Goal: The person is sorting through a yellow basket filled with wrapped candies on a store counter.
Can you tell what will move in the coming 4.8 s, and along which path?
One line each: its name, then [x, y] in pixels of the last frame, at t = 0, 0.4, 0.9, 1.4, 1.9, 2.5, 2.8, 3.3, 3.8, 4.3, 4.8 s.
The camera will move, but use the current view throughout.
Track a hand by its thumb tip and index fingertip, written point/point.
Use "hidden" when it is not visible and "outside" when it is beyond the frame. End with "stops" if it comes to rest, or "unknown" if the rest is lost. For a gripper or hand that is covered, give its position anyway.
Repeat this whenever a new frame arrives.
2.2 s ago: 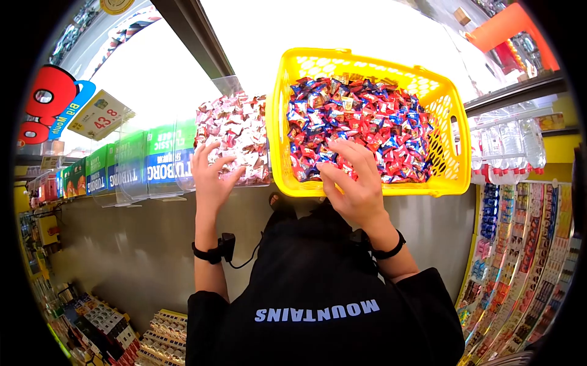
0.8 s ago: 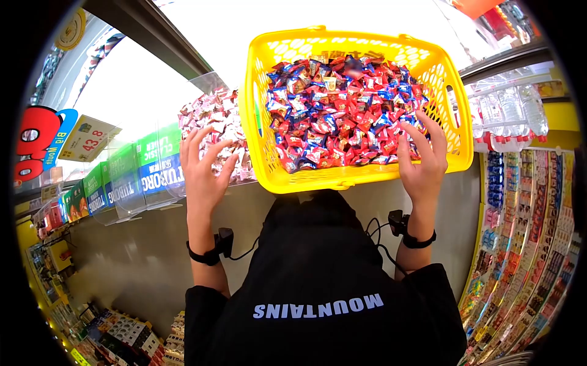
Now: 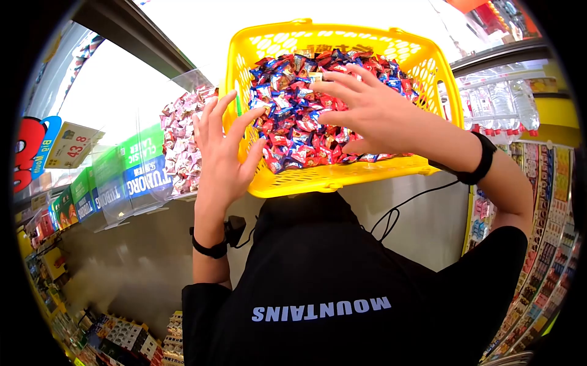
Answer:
right hand: [346, 145]/[325, 118] [315, 161]/[296, 149] [303, 113]/[296, 106] [294, 164]/[275, 163] [303, 147]/[299, 138] [314, 118]/[298, 110] [283, 114]/[256, 82] [319, 166]/[288, 157] [310, 96]/[289, 64] [339, 110]/[317, 86] [337, 90]/[337, 84]

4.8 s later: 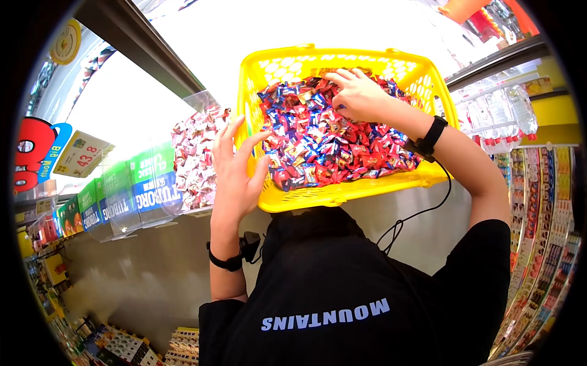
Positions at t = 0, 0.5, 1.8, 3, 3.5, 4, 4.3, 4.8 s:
pink-and-white wrapped candy: hidden hidden hidden hidden hidden hidden [339, 122] [372, 143]
left hand: [263, 159]/[265, 135] [262, 159]/[264, 135] [326, 186]/[324, 173] [239, 172]/[230, 162] stops
right hand: [340, 111]/[339, 105] [334, 132]/[331, 123] [346, 186]/[347, 177] [371, 156]/[366, 141] [329, 132]/[329, 124] [328, 125]/[326, 122] [344, 115]/[346, 112] [377, 151]/[382, 143]

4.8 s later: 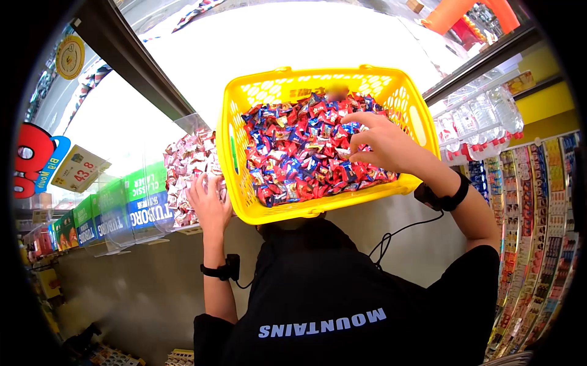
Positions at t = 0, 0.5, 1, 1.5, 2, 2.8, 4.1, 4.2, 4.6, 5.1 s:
pink-and-white wrapped candy: [347, 156] [312, 201] [235, 186] hidden hidden hidden hidden hidden hidden hidden
pink-and-white wrapped candy: hidden hidden hidden hidden hidden hidden [331, 162] [334, 179] [297, 195] [292, 202]
left hand: [225, 189]/[217, 179] [287, 211]/[290, 189] [234, 188]/[235, 179] [204, 196]/[202, 188] [209, 187]/[198, 170] [315, 141]/[310, 138] [316, 170]/[318, 161] [320, 184]/[322, 179] [287, 201]/[290, 195] [292, 208]/[284, 198]
right hand: [352, 162]/[357, 154] [329, 205]/[329, 198] [351, 170]/[354, 156] [351, 165]/[351, 150] [351, 166]/[351, 150] [403, 165]/[408, 154] [390, 169]/[397, 158] [368, 184]/[376, 168] [308, 197]/[313, 189] [313, 199]/[309, 189]

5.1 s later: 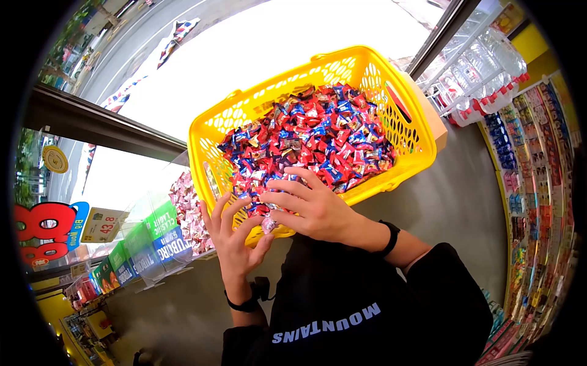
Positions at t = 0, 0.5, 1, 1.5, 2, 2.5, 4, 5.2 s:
pink-and-white wrapped candy: [269, 224] [267, 224] [196, 240] hidden hidden hidden hidden hidden
left hand: [270, 230]/[260, 222] [267, 230]/[260, 222] [204, 229]/[195, 225] [215, 221]/[205, 213] [200, 202]/[186, 179] [324, 125]/[314, 94] [313, 144]/[305, 133] [326, 173]/[320, 163]
right hand: [281, 221]/[274, 213] [280, 220]/[275, 214] [279, 217]/[275, 209] [281, 215]/[276, 207] [283, 214]/[273, 204] [375, 155]/[373, 136] [389, 142]/[389, 130] [360, 163]/[362, 148]

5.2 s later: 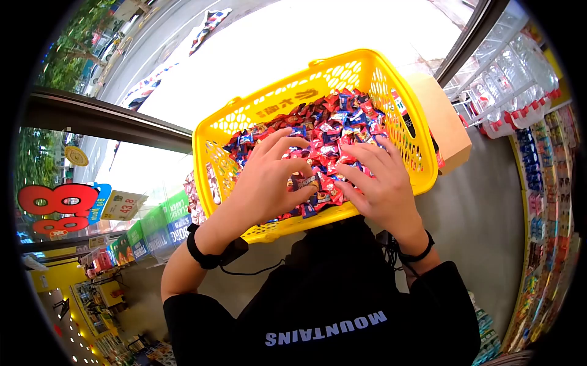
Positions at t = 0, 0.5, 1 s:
left hand: [308, 188]/[302, 178] [304, 151]/[305, 135] [299, 156]/[303, 141]

